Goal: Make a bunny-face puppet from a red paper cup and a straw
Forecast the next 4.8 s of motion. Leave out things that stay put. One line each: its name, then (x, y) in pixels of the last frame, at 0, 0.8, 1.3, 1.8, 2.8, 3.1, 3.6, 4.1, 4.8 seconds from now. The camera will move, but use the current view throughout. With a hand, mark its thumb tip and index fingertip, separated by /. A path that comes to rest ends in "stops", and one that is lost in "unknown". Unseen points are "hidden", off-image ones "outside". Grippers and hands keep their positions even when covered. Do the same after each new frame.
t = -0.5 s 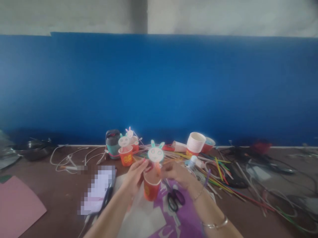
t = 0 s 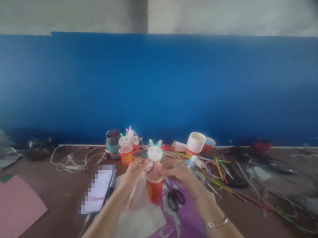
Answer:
red paper cup bunny puppet with straws: (155, 186) (154, 189) (157, 188) (156, 188) (150, 167) (152, 169) (154, 170) (151, 168) (151, 168)
left hand: (151, 161)/(151, 164) (153, 169)/(155, 174) (155, 167)/(157, 173) (155, 161)/(155, 168) (154, 165)/(148, 149) (155, 167)/(146, 149) (156, 170)/(149, 149) (155, 166)/(148, 149) (154, 166)/(147, 149)
right hand: (160, 174)/(166, 177) (159, 174)/(162, 176) (159, 174)/(163, 174) (158, 173)/(162, 175) (164, 156)/(161, 156) (165, 154)/(163, 159) (165, 155)/(164, 163) (160, 166)/(159, 160) (159, 163)/(157, 160)

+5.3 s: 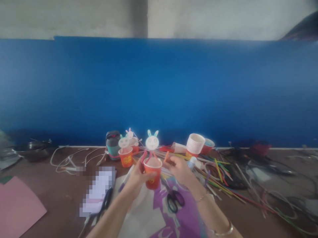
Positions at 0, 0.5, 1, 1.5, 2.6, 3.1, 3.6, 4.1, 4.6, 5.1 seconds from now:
red paper cup bunny puppet with straws: (153, 172) (154, 173) (155, 169) (157, 171) (157, 177) (155, 175) (147, 166) (144, 166) stops
left hand: (156, 174)/(148, 151) (156, 175)/(149, 151) (161, 180)/(150, 151) (164, 184)/(155, 153) (159, 178)/(154, 155) (156, 175)/(151, 154) (148, 161)/(141, 149) (151, 164)/(144, 153) stops
right hand: (161, 162)/(163, 167) (163, 166)/(164, 168) (165, 166)/(164, 166) (165, 168)/(164, 171) (165, 159)/(167, 167) (165, 154)/(165, 162) (156, 186)/(157, 190) (149, 187)/(147, 188) (150, 196)/(151, 200) (154, 198)/(152, 201)

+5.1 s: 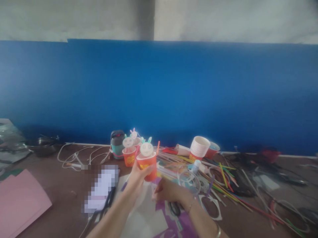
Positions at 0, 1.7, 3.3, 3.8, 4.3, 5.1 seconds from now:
red paper cup bunny puppet with straws: (148, 166) (160, 170) (161, 168) (162, 167) (160, 168) (153, 171)
left hand: (154, 165)/(147, 152) (151, 163)/(153, 158) (147, 161)/(149, 164) (147, 159)/(149, 162) (150, 165)/(149, 156) (160, 171)/(153, 155)
right hand: (156, 200)/(154, 202) (154, 176)/(154, 163) (156, 167)/(159, 156) (157, 168)/(159, 155) (154, 171)/(156, 160) (165, 162)/(164, 165)

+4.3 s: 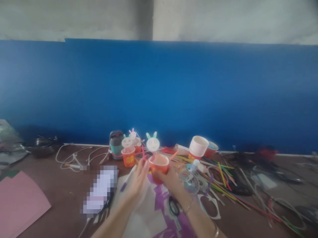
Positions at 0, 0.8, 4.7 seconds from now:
red paper cup bunny puppet with straws: (159, 168) (153, 171) (143, 176)
left hand: (149, 165)/(148, 156) (159, 171)/(152, 155) (162, 200)/(168, 198)
right hand: (154, 171)/(156, 160) (164, 162)/(163, 165) unknown

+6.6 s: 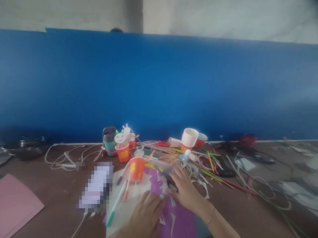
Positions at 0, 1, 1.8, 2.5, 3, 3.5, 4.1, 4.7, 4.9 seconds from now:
white marker with pink cap: (127, 189) (126, 192) (156, 161) (166, 179) (171, 179) (173, 185) stops
left hand: (160, 222)/(166, 204) (160, 224)/(165, 204) (164, 222)/(166, 201) (163, 220)/(165, 208) (163, 221)/(164, 203) (160, 220)/(162, 198) (160, 222)/(160, 201) (160, 221)/(160, 201) (161, 220)/(161, 198)
right hand: (167, 188)/(168, 174) (122, 197)/(124, 192) (158, 163)/(158, 172) (167, 190)/(156, 181) (167, 175)/(163, 185) (163, 181)/(169, 187) (161, 182)/(167, 188) stops

